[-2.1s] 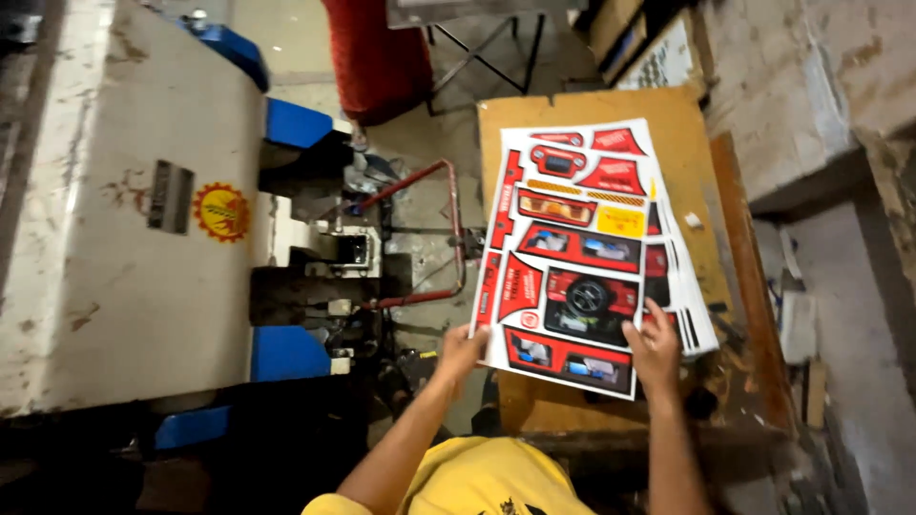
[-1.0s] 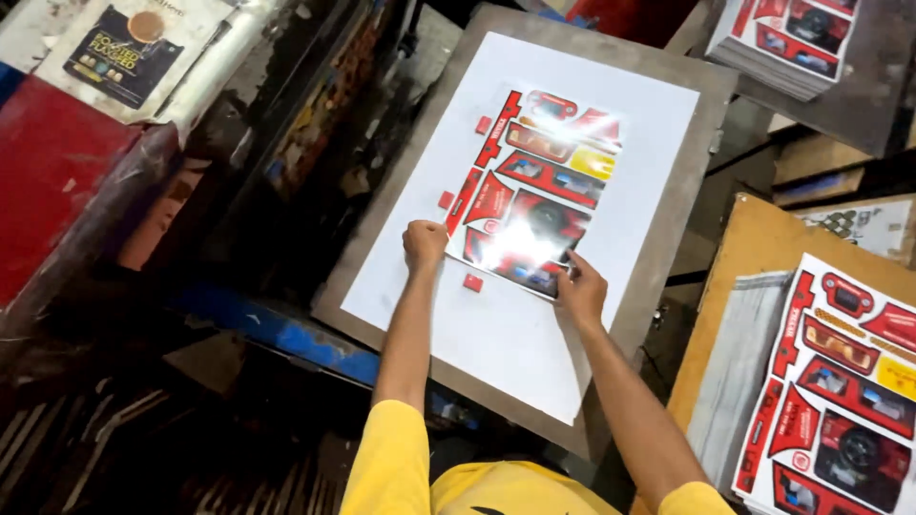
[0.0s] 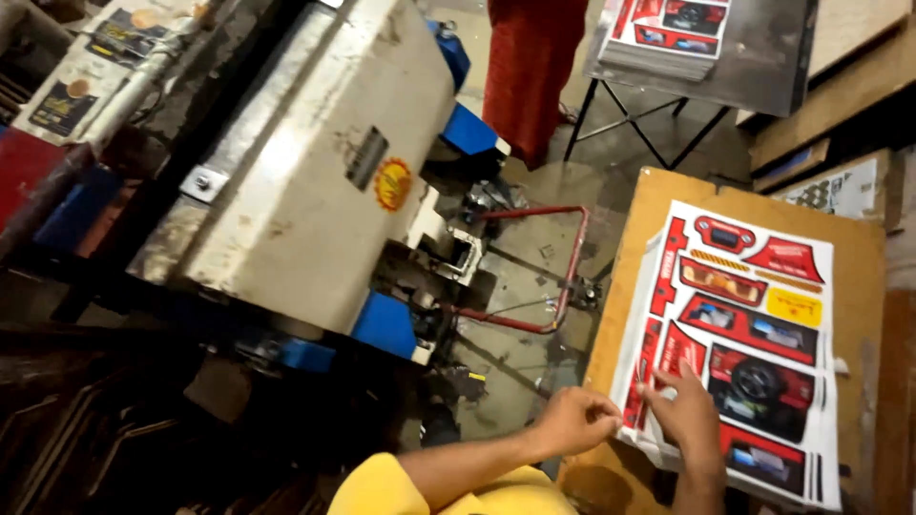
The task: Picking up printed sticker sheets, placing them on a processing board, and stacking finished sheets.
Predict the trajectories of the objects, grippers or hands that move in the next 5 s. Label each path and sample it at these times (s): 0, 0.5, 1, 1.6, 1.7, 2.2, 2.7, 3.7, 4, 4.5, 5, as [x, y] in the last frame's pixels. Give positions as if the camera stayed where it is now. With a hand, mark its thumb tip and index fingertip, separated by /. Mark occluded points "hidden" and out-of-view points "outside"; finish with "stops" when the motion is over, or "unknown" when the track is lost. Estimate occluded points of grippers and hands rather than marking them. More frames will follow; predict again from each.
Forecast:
red car sticker sheet: [733, 351] [731, 342] [578, 211] [450, 188] [447, 186] hidden hidden [671, 33] stops
red car sticker sheet: hidden hidden [746, 323] [746, 323] [746, 323] [746, 323] [718, 346] [488, 169] [457, 199] [665, 30] [665, 30]
left hand: [614, 416]/[614, 415] [668, 395]/[671, 402] [479, 279]/[487, 292] [369, 228]/[365, 237] [357, 230]/[349, 240] [511, 345]/[516, 346] [617, 393]/[626, 408] [403, 248]/[411, 262] [366, 229]/[364, 233] [332, 263]/[339, 263] [600, 433]/[601, 428]
right hand: [640, 385]/[661, 364] [743, 440]/[779, 429] [615, 302]/[613, 278] [462, 236]/[463, 220] [467, 241]/[465, 225] [626, 384]/[662, 353] [638, 385]/[670, 361] [520, 250]/[526, 227] [463, 251]/[475, 229] [581, 332]/[594, 309] [629, 401]/[653, 373]

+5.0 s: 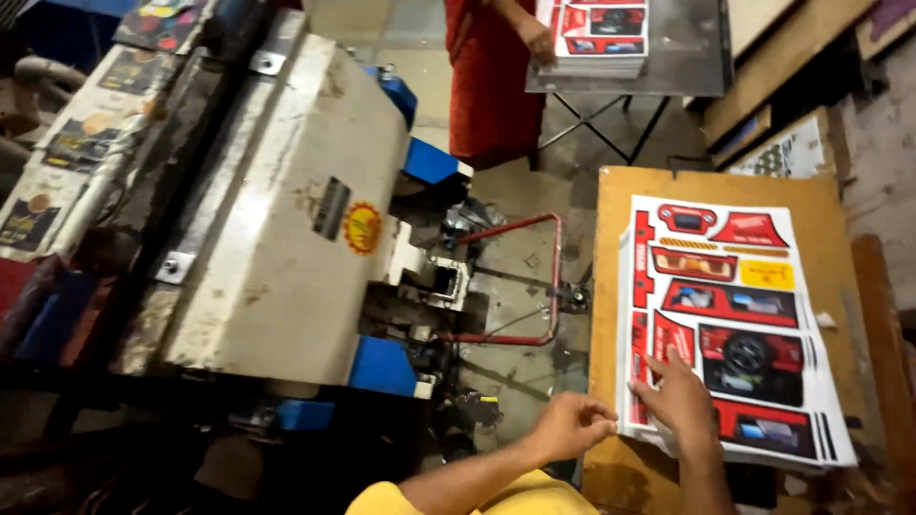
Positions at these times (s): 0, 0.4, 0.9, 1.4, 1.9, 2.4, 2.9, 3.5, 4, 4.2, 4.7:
red car sticker sheet: [723, 326] [714, 320] [686, 312] [399, 206] [597, 21] stops
red car sticker sheet: hidden hidden [732, 310] [732, 310] [732, 310] [732, 310] [709, 318] [535, 205] [428, 213] [410, 209] hidden
left hand: [607, 423]/[608, 419] [620, 419]/[602, 382] [619, 375]/[625, 379] [351, 263]/[352, 268] [303, 288]/[306, 285] [570, 396]/[578, 398] [661, 383]/[672, 388] [449, 296]/[462, 305] [340, 260]/[338, 267] [328, 270]/[323, 280] [537, 384]/[542, 381]
right hand: [632, 385]/[650, 353] [624, 383]/[638, 346] [745, 416]/[742, 402] [442, 255]/[450, 232] [509, 286]/[502, 264] [628, 376]/[653, 344] [714, 392]/[747, 366] [582, 297]/[577, 276] [439, 259]/[439, 242] [445, 262]/[441, 246] [620, 361]/[656, 322]

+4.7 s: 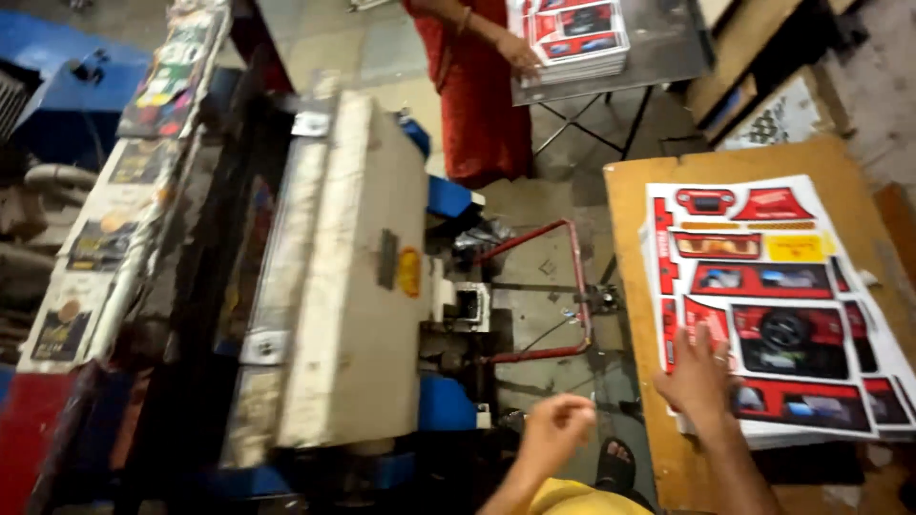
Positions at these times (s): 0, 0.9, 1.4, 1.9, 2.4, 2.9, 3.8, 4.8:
red car sticker sheet: [756, 303] [739, 303] [499, 200] [434, 242] hidden hidden [586, 30] [586, 30]
red car sticker sheet: hidden hidden [741, 290] [741, 290] [741, 290] [740, 307] [517, 202] [577, 39]
left hand: [583, 412]/[586, 408] [714, 372]/[724, 370] [423, 304]/[433, 316] [360, 316]/[355, 327] [517, 387]/[523, 383] [693, 404]/[681, 379] [461, 315]/[473, 326] [448, 373]/[458, 372]
right hand: [659, 371]/[690, 325] [817, 413]/[853, 393] [546, 279]/[540, 258] [462, 300]/[456, 278] [666, 382]/[696, 334] [664, 369]/[676, 335] [594, 294]/[593, 269] [676, 369]/[701, 325]

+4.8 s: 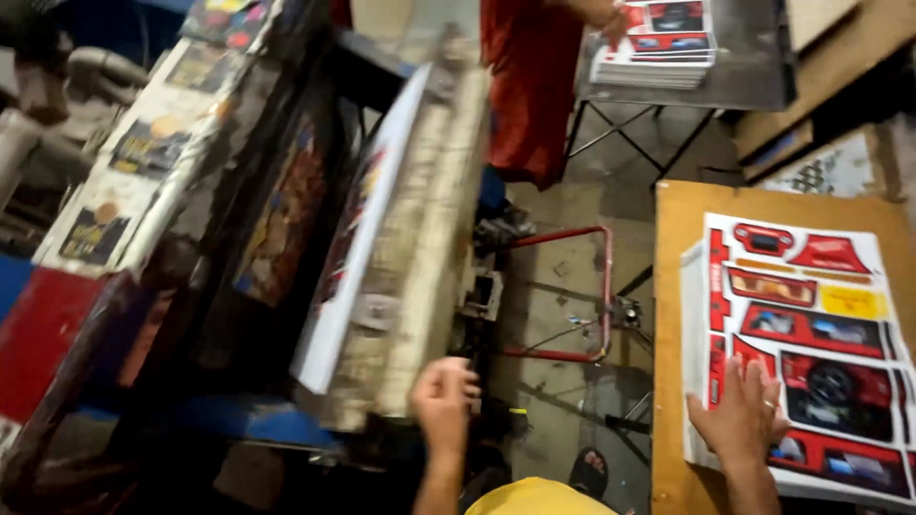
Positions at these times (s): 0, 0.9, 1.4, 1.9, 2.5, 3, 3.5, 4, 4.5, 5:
red car sticker sheet: [804, 358] [777, 351] [562, 207] [437, 218] hidden hidden hidden [647, 27] stops
red car sticker sheet: hidden hidden [777, 326] [777, 326] [777, 326] [787, 356] [746, 339] [510, 198] [455, 224] hidden
left hand: [458, 362]/[467, 363] [687, 392]/[696, 390] [489, 313]/[503, 321] [384, 268]/[382, 275] [489, 378]/[495, 378] [701, 435]/[705, 442] [703, 392]/[713, 384] [456, 302]/[465, 314] [384, 288]/[375, 299] [572, 397]/[579, 398]
right hand: [683, 395]/[717, 355] [794, 460]/[830, 444] [631, 319]/[625, 290] [486, 274]/[487, 254] [694, 393]/[726, 358] [702, 407]/[719, 381] [787, 453]/[803, 436] [587, 288]/[584, 267] [504, 291]/[500, 277] [719, 391]/[744, 362]

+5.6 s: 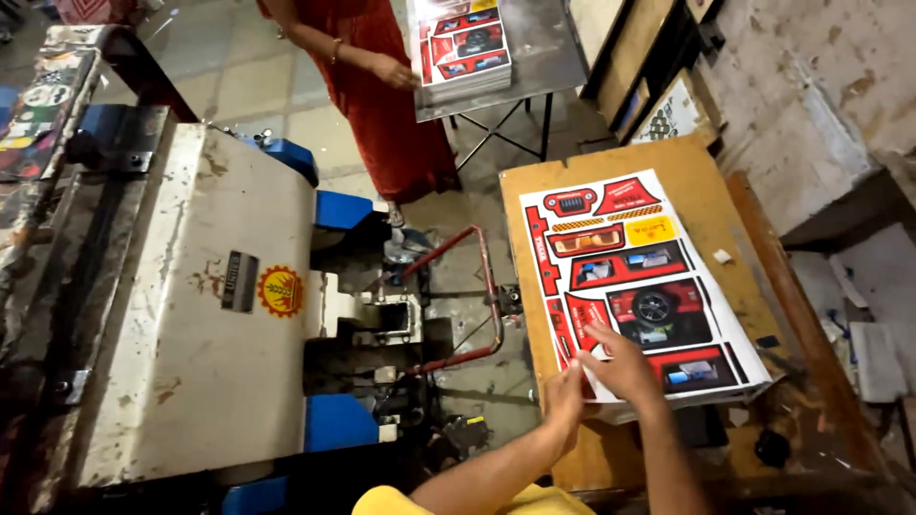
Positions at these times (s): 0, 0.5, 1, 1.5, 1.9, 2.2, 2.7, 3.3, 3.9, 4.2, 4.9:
red car sticker sheet: [633, 286] [576, 257] [364, 234] [290, 256] hidden hidden hidden [477, 15] stops
red car sticker sheet: hidden [628, 270] [628, 270] [628, 270] [628, 270] [628, 270] [627, 284] [375, 203] [325, 238] [476, 19] [476, 19]
red car sticker sheet: hidden hidden hidden hidden hidden hidden hidden [616, 256] [616, 256] [616, 256] [653, 287]
left hand: [576, 369]/[592, 376] [529, 330]/[539, 318] [317, 313]/[323, 320] [261, 330]/[257, 333] [462, 391]/[468, 389] [555, 396]/[563, 397] [584, 347]/[590, 337] [351, 308]/[365, 317] [283, 316]/[278, 326] [292, 380]/[306, 376] [598, 372]/[607, 380]
right hand: [586, 357]/[598, 329] [633, 355]/[631, 330] [416, 276]/[414, 256] [411, 284]/[403, 269] [578, 362]/[597, 318] [581, 362]/[589, 330] [687, 369]/[712, 348] [475, 265]/[470, 248] [387, 285]/[377, 266] [561, 316]/[572, 286] [591, 346]/[603, 317]

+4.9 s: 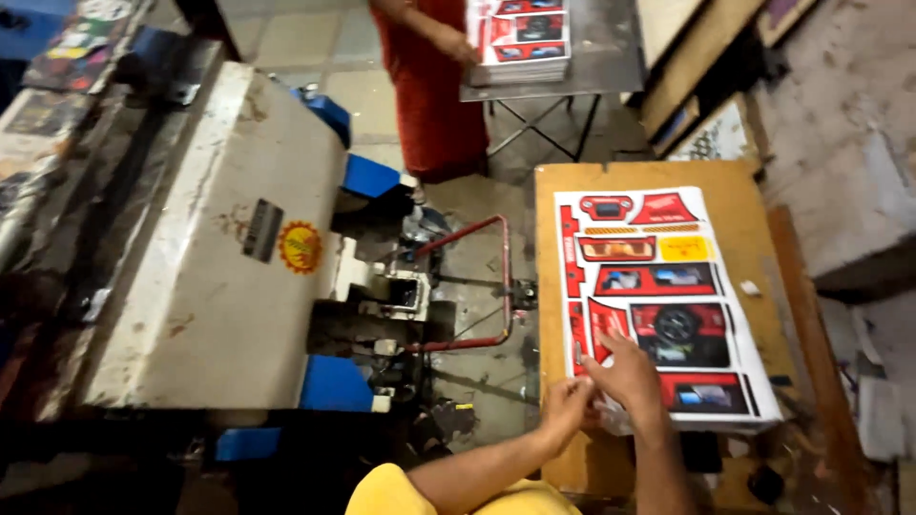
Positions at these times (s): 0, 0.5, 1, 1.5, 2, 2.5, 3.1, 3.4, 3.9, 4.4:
red car sticker sheet: [655, 303] [606, 291] [358, 221] [302, 230] hidden hidden hidden [514, 42] stops
red car sticker sheet: hidden hidden [642, 273] [642, 273] [642, 273] [648, 290] [576, 264] [417, 202] [360, 241] hidden
left hand: [592, 384]/[600, 393] [554, 352]/[563, 339] [332, 298]/[339, 310] [266, 302]/[261, 310] [467, 380]/[473, 378] [586, 361]/[597, 363] [519, 322]/[530, 310] [365, 291]/[375, 303] [299, 306]/[288, 318] [430, 374]/[439, 371]
right hand: [587, 357]/[602, 329] [663, 388]/[677, 367] [435, 276]/[432, 257] [392, 284]/[386, 267] [572, 363]/[596, 320] [596, 348]/[609, 318] [627, 331]/[618, 314] [483, 262]/[481, 244] [390, 286]/[384, 258] [585, 360]/[610, 320]

